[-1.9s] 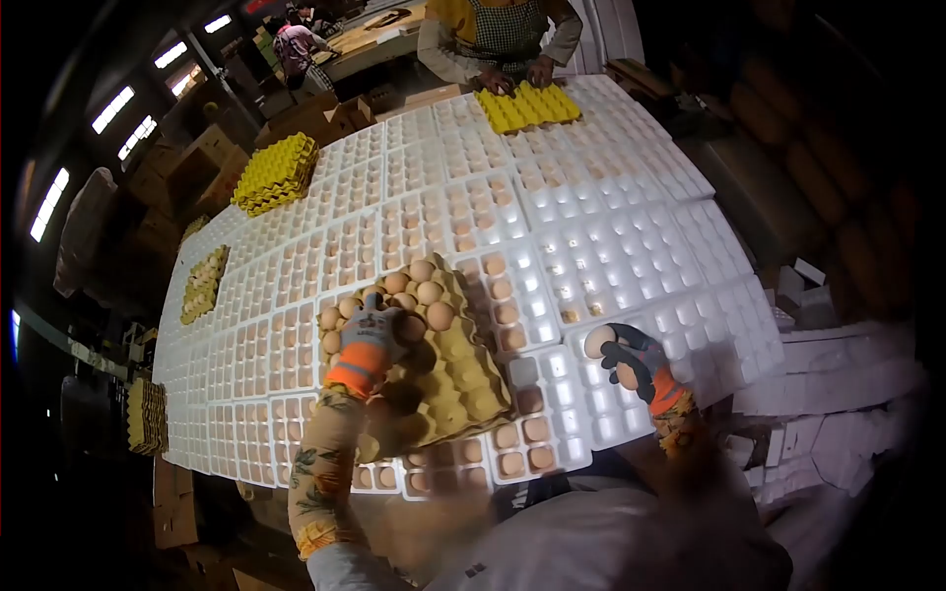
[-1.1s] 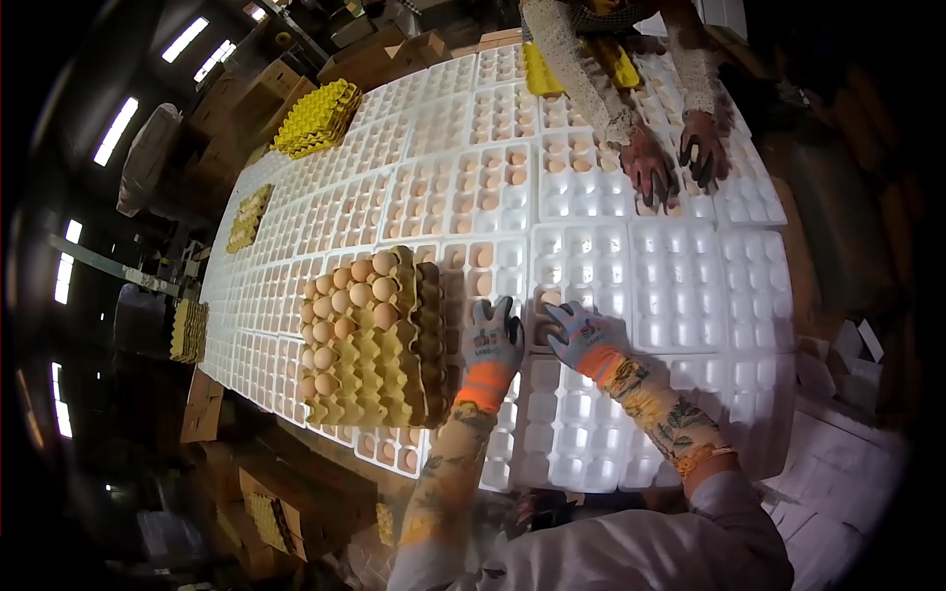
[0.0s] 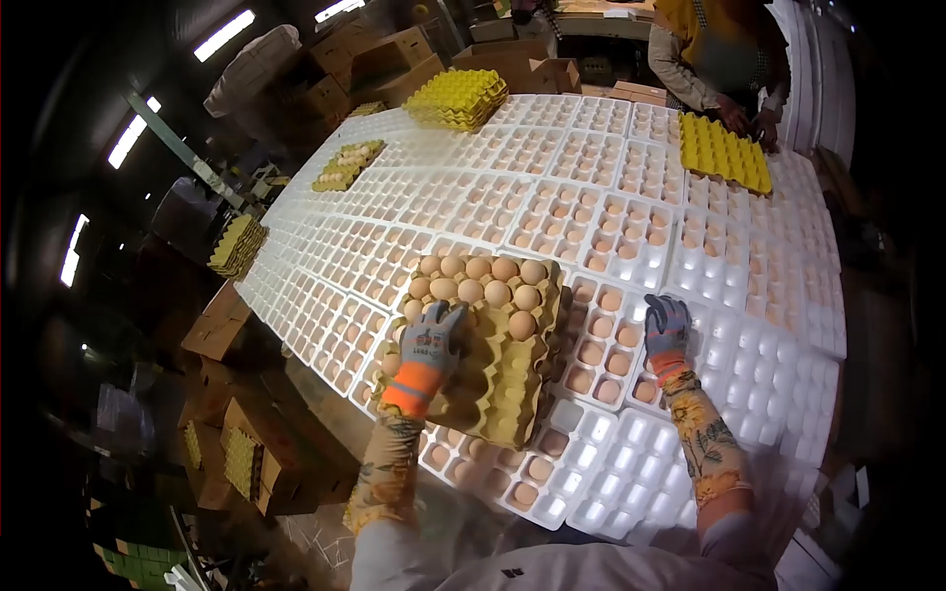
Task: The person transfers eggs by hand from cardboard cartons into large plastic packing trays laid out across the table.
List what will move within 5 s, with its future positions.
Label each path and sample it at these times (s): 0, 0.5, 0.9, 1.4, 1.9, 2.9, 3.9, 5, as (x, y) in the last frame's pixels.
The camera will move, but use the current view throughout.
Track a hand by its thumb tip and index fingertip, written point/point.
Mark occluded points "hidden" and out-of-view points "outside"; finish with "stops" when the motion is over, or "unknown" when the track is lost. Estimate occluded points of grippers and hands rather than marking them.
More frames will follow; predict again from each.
handful of brown eggs: (439, 315) (424, 286) (493, 292) (490, 263) (574, 243) (666, 269) hidden hidden
handful of brown eggs: hidden (540, 307) (525, 298) (528, 271) (661, 267) hidden hidden hidden
handful of brown eggs: hidden hidden hidden hidden hidden hidden (456, 278) (444, 262)
left hand: (457, 338)/(461, 299) (419, 269)/(435, 271) (489, 295)/(490, 279) (491, 271)/(495, 256) (579, 257)/(567, 226) (674, 268)/(671, 252) (443, 335)/(419, 328) (406, 338)/(411, 305)
right hand: (651, 313)/(650, 299) (531, 304)/(534, 293) (528, 308)/(528, 280) (529, 282)/(533, 251) (651, 273)/(668, 258) (692, 270)/(693, 256) (460, 307)/(458, 277) (438, 272)/(455, 253)

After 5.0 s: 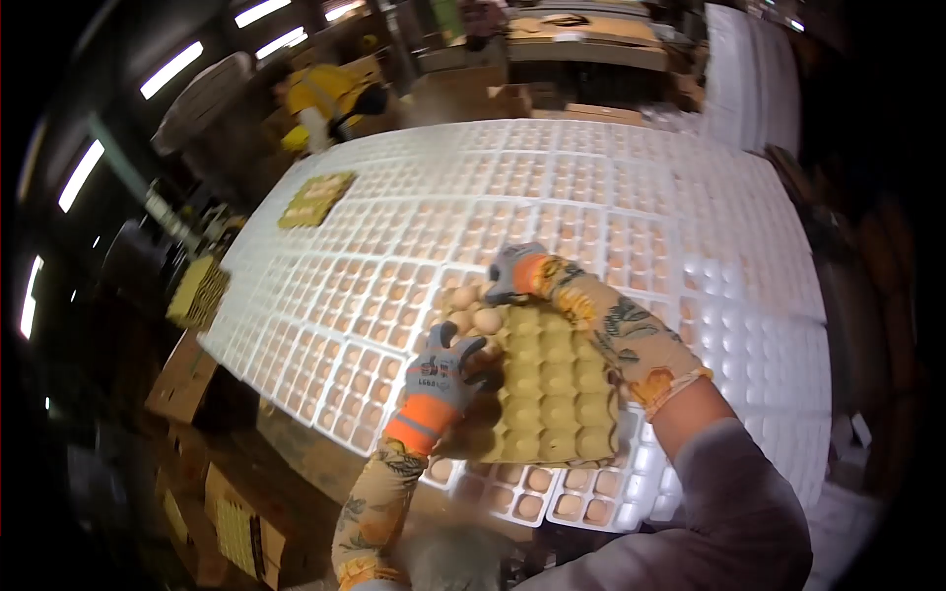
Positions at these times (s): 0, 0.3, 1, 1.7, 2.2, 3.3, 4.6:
handful of brown eggs: (476, 349) (490, 321) (693, 260) hidden hidden hidden hidden
handful of brown eggs: (492, 290) (626, 274) (725, 271) hidden hidden hidden hidden
handful of brown eggs: hidden hidden hidden hidden hidden (439, 380) (716, 328)
handful of brown eggs: hidden hidden hidden hidden (496, 307) (443, 316) (758, 320)
left hand: (475, 378)/(479, 339) (491, 360)/(483, 339) (698, 263)/(695, 252) (732, 292)/(730, 270) (514, 403)/(487, 372) (444, 389)/(435, 364) (721, 339)/(719, 323)
right hand: (492, 301)/(498, 280) (636, 279)/(631, 271) (728, 264)/(724, 261) (717, 270)/(717, 250) (667, 254)/(667, 244) (451, 307)/(453, 291) (744, 331)/(744, 311)

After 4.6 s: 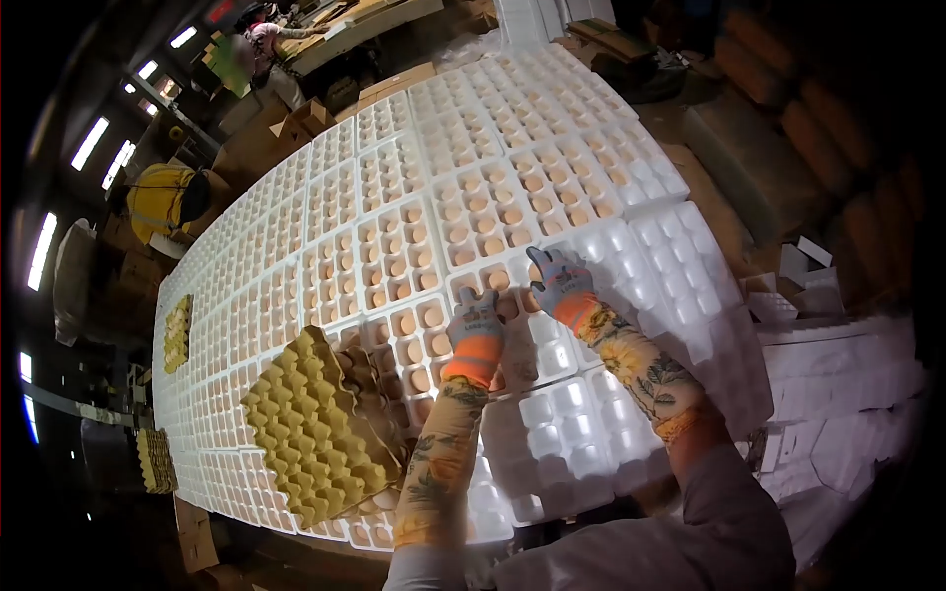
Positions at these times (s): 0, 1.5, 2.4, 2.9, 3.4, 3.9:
yellow cardboard egg tray: (318, 428) (240, 468) (254, 483) stops
handful of brown eggs: hidden (370, 492) (363, 472) (362, 483) (538, 442) (540, 433)
handful of brown eggs: hidden hidden (340, 519) (320, 511) (388, 504) (507, 438)
left hand: (505, 315)/(494, 297) (209, 527)/(201, 522) (349, 529)/(335, 512) (332, 525)/(314, 502) (398, 517)/(377, 493) (525, 464)/(516, 437)
right hand: (538, 286)/(532, 260) (388, 521)/(374, 498) (369, 479)/(341, 454) (351, 478)/(348, 452) (535, 454)/(550, 427) (537, 458)/(538, 432)

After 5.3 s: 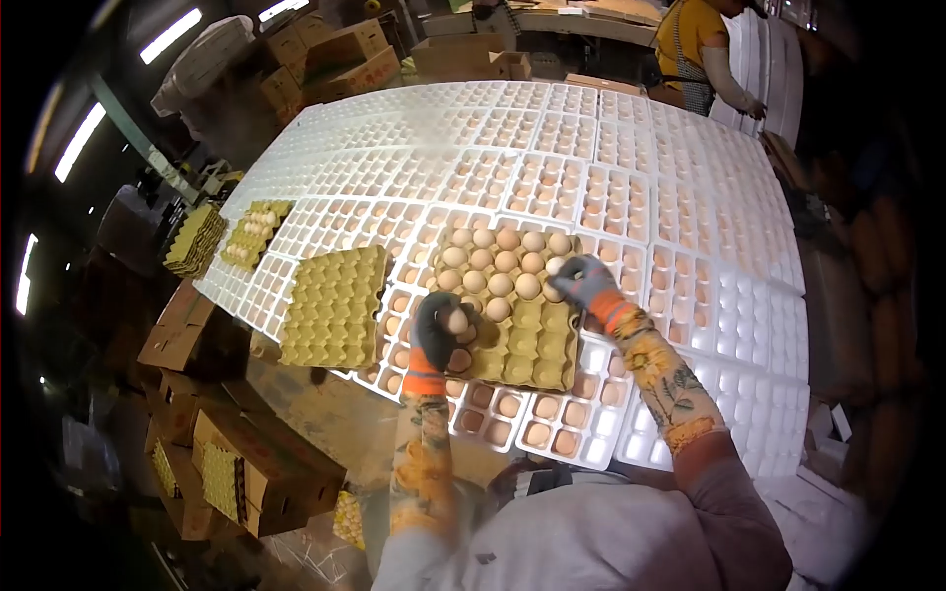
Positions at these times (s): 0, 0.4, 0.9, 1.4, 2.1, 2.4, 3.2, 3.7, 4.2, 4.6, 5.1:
white speckled egg: (556, 266) (556, 266) (556, 266) (556, 266) (556, 266) (556, 266) (556, 266) (576, 246) (551, 315) stops
handful of brown eggs: (556, 288) (583, 284) (586, 283) (631, 370) hidden hidden hidden hidden hidden hidden hidden
handful of brown eggs: (460, 324) (471, 304) (463, 286) (501, 277) (652, 421) hidden hidden hidden hidden hidden hidden
handful of brown eggs: hidden hidden hidden hidden hidden hidden (448, 336) (419, 339) (442, 313) (468, 289) (481, 319)
handful of brown eggs: hidden hidden hidden hidden hidden hidden hidden hidden (553, 242) (532, 258) (536, 239)
left hand: (462, 309)/(460, 299) (481, 298)/(479, 288) (475, 299)/(471, 263) (509, 299)/(504, 269) (644, 458)/(652, 428) (687, 427)/(700, 409) (471, 357)/(452, 341) (426, 331)/(421, 322) (445, 329)/(446, 298) (459, 316)/(466, 294) (461, 319)/(473, 308)
right hand: (557, 280)/(558, 277) (572, 276)/(563, 256) (574, 294)/(586, 273) (620, 388)/(620, 364) (705, 410)/(720, 387) (716, 408)/(743, 386) (598, 316)/(601, 290) (591, 243)/(582, 243) (559, 248)/(559, 225) (532, 272)/(541, 252) (543, 243)/(537, 220)

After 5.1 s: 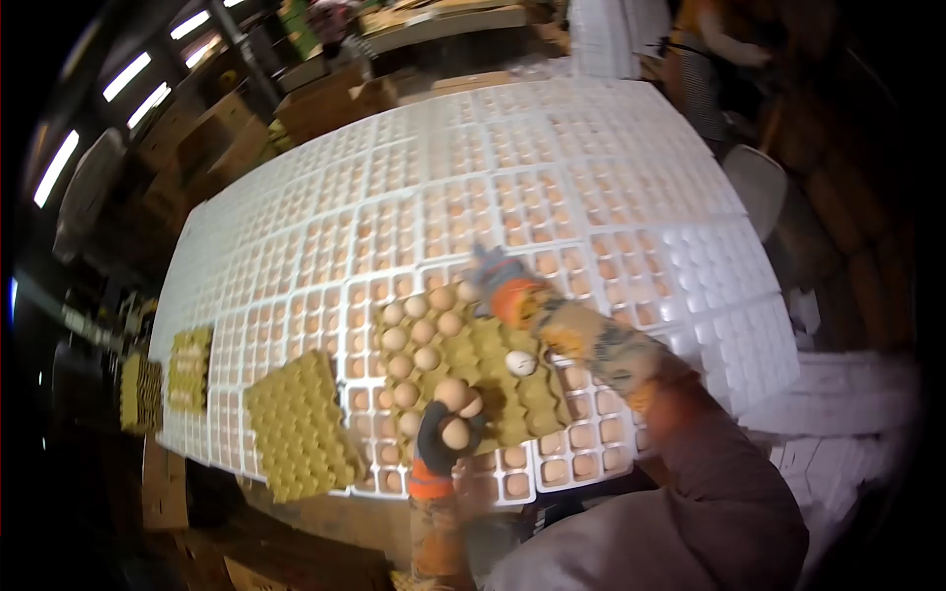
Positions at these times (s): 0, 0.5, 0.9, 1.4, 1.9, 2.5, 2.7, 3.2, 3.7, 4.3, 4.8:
handful of brown eggs: (457, 409) (629, 375) (682, 242) hidden hidden hidden hidden hidden hidden hidden hidden
handful of brown eggs: (471, 288) (681, 226) (696, 235) hidden hidden hidden hidden hidden hidden hidden hidden
handful of brown eggs: hidden hidden hidden hidden (431, 454) (415, 448) (372, 481) (378, 444) (394, 396) (717, 231) hidden
handful of brown eggs: hidden hidden hidden hidden hidden (446, 328) (481, 296) (423, 334) (579, 296) (733, 207) hidden
left hand: (438, 421)/(442, 397) (633, 381)/(618, 360) (693, 254)/(682, 241) (699, 284)/(698, 267) (706, 356)/(702, 330) (427, 446)/(401, 443) (362, 471)/(367, 462) (377, 440)/(368, 414) (410, 394)/(386, 402) (727, 238)/(718, 221) (719, 200)/(710, 195)
right hand: (481, 290)/(466, 268) (673, 236)/(682, 218) (702, 234)/(697, 226) (698, 247)/(691, 233) (684, 241)/(678, 231) (449, 328)/(444, 306) (457, 309)/(454, 288) (424, 344)/(412, 324) (579, 307)/(582, 283) (731, 208)/(735, 200) (727, 181)/(727, 176)

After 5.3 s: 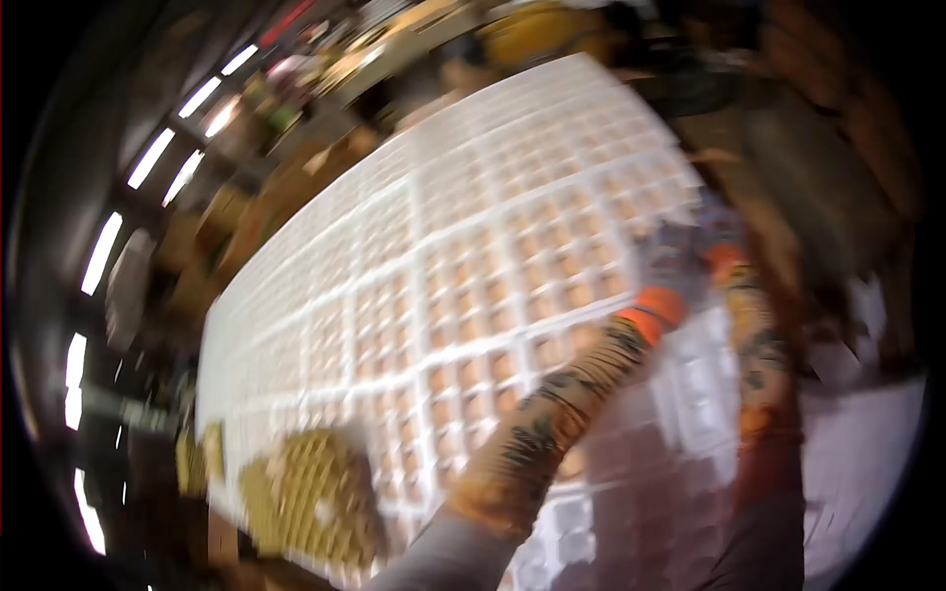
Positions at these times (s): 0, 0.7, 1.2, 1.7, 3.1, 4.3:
yellow cardboard egg tray: (322, 495) (322, 495) (322, 495) (322, 495) (322, 495) (340, 483)
handful of brown eggs: hidden (278, 479) (266, 461) (256, 515) (689, 333) hidden
handful of brown eggs: hidden (281, 449) (278, 445) (272, 431) (731, 265) hidden
left hand: (707, 266)/(696, 238) (281, 481)/(279, 481) (273, 461)/(268, 456) (249, 509)/(250, 491) (693, 321)/(698, 312) (295, 513)/(272, 507)
right hand: (689, 217)/(690, 204) (290, 485)/(285, 466) (267, 440)/(276, 436) (267, 447)/(266, 433) (732, 264)/(731, 245) (537, 471)/(536, 440)

